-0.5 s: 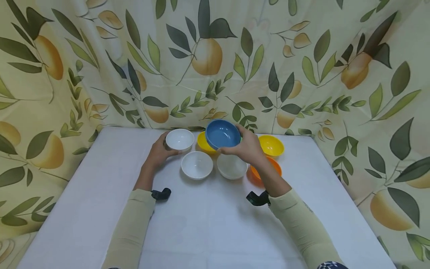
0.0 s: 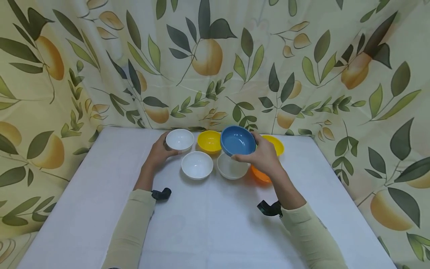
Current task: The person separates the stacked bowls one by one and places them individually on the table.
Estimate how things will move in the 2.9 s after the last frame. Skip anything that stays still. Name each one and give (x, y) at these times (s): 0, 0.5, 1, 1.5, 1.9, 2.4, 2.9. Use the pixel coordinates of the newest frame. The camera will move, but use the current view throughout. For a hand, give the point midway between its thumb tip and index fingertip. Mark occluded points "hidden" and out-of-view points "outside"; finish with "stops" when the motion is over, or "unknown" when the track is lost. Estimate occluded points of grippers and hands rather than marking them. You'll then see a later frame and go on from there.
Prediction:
blue bowl: (238, 142) (261, 148) (281, 152) (299, 156) (303, 160) (299, 167) (296, 168)
right hand: (250, 143) (271, 149) (291, 155) (309, 159) (315, 165) (310, 172) (309, 173)

